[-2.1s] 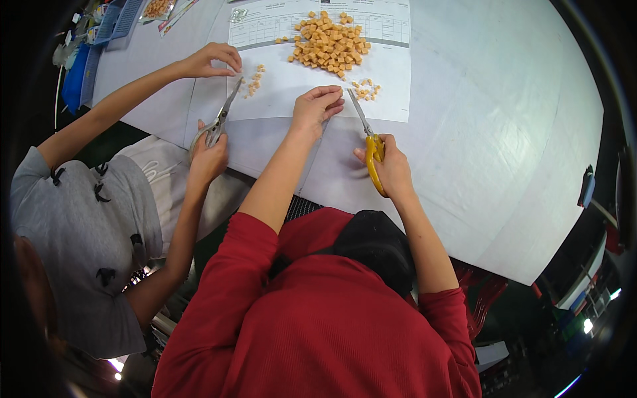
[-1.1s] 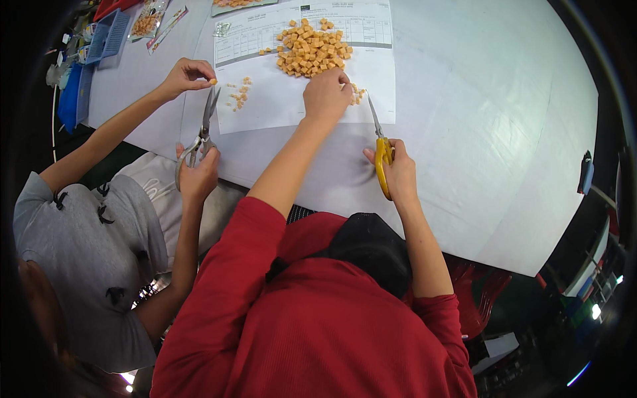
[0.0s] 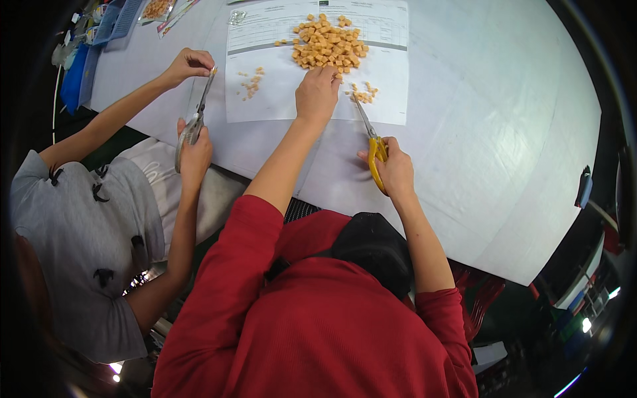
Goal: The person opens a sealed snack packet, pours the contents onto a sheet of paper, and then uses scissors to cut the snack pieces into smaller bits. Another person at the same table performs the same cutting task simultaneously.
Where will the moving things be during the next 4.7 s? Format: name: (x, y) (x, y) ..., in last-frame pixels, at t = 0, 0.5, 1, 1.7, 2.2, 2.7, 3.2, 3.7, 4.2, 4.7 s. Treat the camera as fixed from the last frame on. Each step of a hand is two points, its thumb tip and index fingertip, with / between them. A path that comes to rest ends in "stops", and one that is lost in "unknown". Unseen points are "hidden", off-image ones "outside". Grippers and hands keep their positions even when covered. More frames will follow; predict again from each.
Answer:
yellow-handled scissors: (374, 144) (362, 135) (366, 132) (358, 141) (357, 142) (360, 141) stops
orange snack cube: hidden hidden (336, 77) (332, 88) (333, 91) stops
left hand: (338, 81)/(335, 77) (338, 80)/(335, 75) (335, 84)/(330, 77) (325, 93)/(328, 88) (326, 94)/(328, 91) (334, 95)/(333, 93) stops
right hand: (359, 153)/(383, 146) (346, 139)/(362, 141) (349, 134)/(363, 140) (340, 152)/(366, 137) (341, 152)/(366, 140) (343, 150)/(369, 144) (346, 151)/(373, 139) stops

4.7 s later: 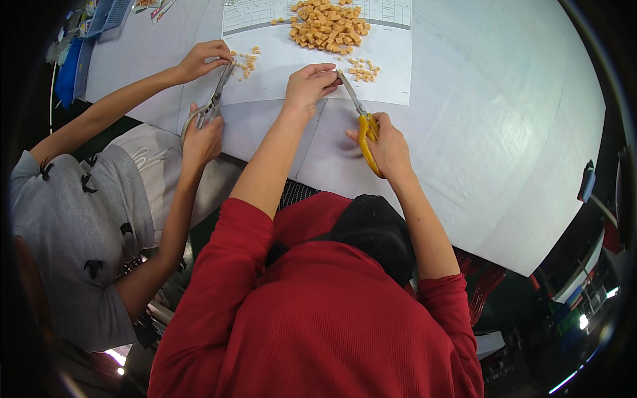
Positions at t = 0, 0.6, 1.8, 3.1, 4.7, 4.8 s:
yellow-handled scissors: (364, 120) (384, 119) (385, 118) (370, 116) (366, 122) (368, 123)
left hand: (334, 73)/(333, 67) (348, 62)/(347, 57) (344, 71)/(344, 64) (341, 65)/(344, 64) (338, 74)/(337, 71) (336, 73)/(335, 70)
right hand: (347, 132)/(375, 121) (365, 126)/(393, 123) (366, 126)/(393, 124) (351, 127)/(381, 115) (349, 133)/(375, 126) (350, 133)/(376, 127)

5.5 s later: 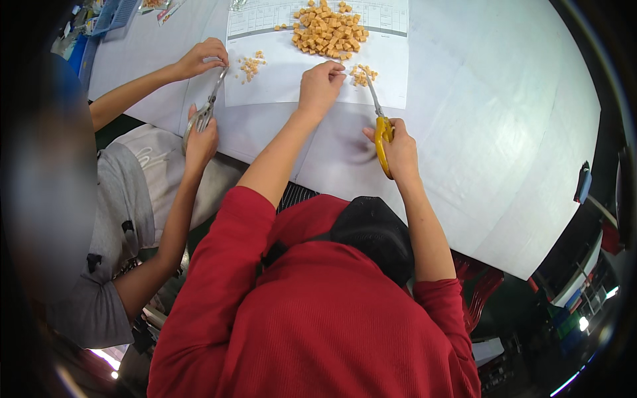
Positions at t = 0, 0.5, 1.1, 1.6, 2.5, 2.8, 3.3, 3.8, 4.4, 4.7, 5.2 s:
yellow-handled scissors: (381, 122) (385, 123) (366, 121) (377, 124) (358, 124) stops
orange snack cube: hidden hidden hidden (341, 56) (329, 71) (334, 72) (339, 79) stops
left hand: (344, 75)/(341, 69) (340, 70)/(339, 69) (333, 71)/(334, 67) (340, 61)/(336, 54) (322, 74)/(323, 69) (328, 76)/(329, 71) (335, 78)/(334, 77) (334, 78)/(334, 77) (330, 77)/(332, 72) (331, 78)/(333, 73) (336, 80)/(335, 77)
right hand: (362, 130)/(387, 127) (367, 130)/(389, 124) (346, 134)/(375, 120) (359, 131)/(385, 129) (341, 137)/(371, 122) (341, 134)/(369, 121) (344, 133)/(369, 128) (345, 134)/(372, 129) stops

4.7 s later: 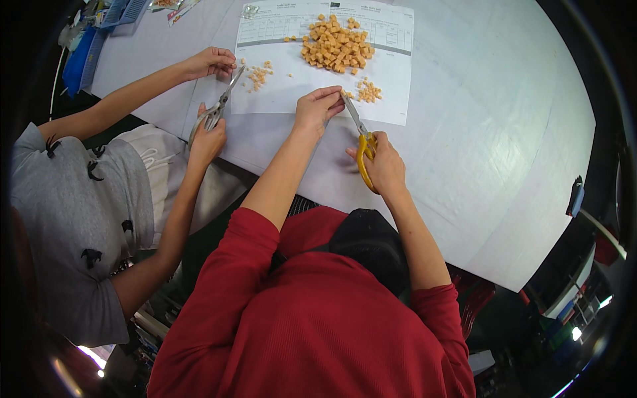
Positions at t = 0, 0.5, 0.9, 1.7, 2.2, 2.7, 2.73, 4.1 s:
yellow-handled scissors: (364, 138) (364, 139) (365, 139) (386, 137) (372, 134) (379, 135) (380, 135) (371, 137)
left hand: (337, 94)/(339, 89) (341, 96)/(341, 93) (334, 90)/(334, 86) (355, 91)/(353, 87) (344, 83)/(345, 81) (345, 91)/(343, 87) stops
right hand: (347, 150)/(374, 140) (349, 149)/(375, 141) (348, 148)/(374, 140) (367, 141)/(390, 142) (353, 144)/(380, 134) (361, 142)/(385, 139) (363, 142)/(387, 140) (353, 147)/(378, 137)

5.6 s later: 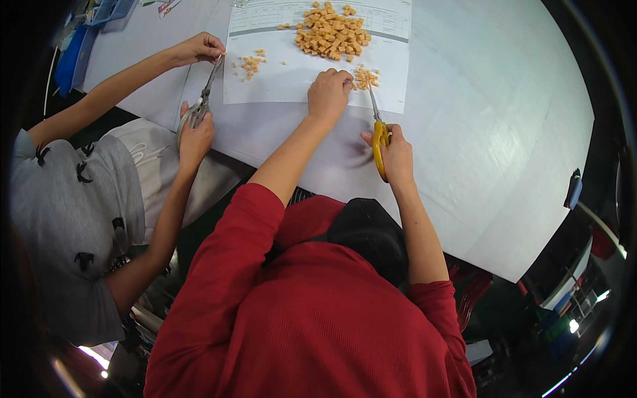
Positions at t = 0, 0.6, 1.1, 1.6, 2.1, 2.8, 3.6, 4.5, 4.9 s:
yellow-handled scissors: (379, 127) (371, 125) (379, 128) (364, 122) (361, 126) stops
left hand: (347, 85)/(349, 80) (348, 74)/(348, 75) (349, 62)/(341, 58) (328, 69)/(329, 69) (329, 75)/(328, 72) (333, 77)/(334, 72) (333, 81)/(332, 79) stops
right hand: (360, 132)/(385, 133) (353, 135)/(380, 128) (362, 135)/(387, 133) (347, 134)/(374, 124) (343, 139)/(370, 127) (344, 136)/(370, 124) (342, 137)/(367, 131) stops

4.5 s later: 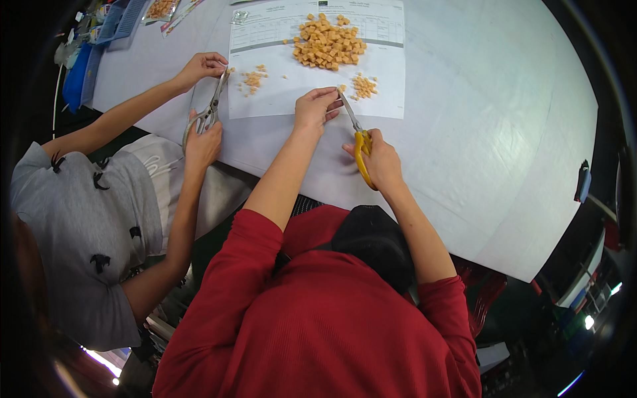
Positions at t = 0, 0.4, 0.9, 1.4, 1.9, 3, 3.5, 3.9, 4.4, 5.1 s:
yellow-handled scissors: (360, 136) (362, 135) (363, 135) (382, 133) (371, 131) (371, 132) (368, 132) (363, 136) (363, 135) (377, 131)
left hand: (336, 92)/(335, 90) (334, 92)/(334, 88) (337, 90)/(337, 84) (348, 85)/(346, 80) (347, 84)/(347, 79) (342, 83)/(344, 81) (343, 86)/(344, 85) (337, 90)/(339, 90) (334, 89)/(337, 83) (344, 88)/(343, 83)
right hand: (344, 146)/(369, 138) (346, 146)/(371, 138) (347, 146)/(373, 138) (363, 140)/(388, 137) (354, 141)/(380, 133) (353, 142)/(381, 132) (351, 144)/(377, 134) (348, 145)/(372, 138) (348, 145)/(373, 134) (360, 140)/(386, 136)

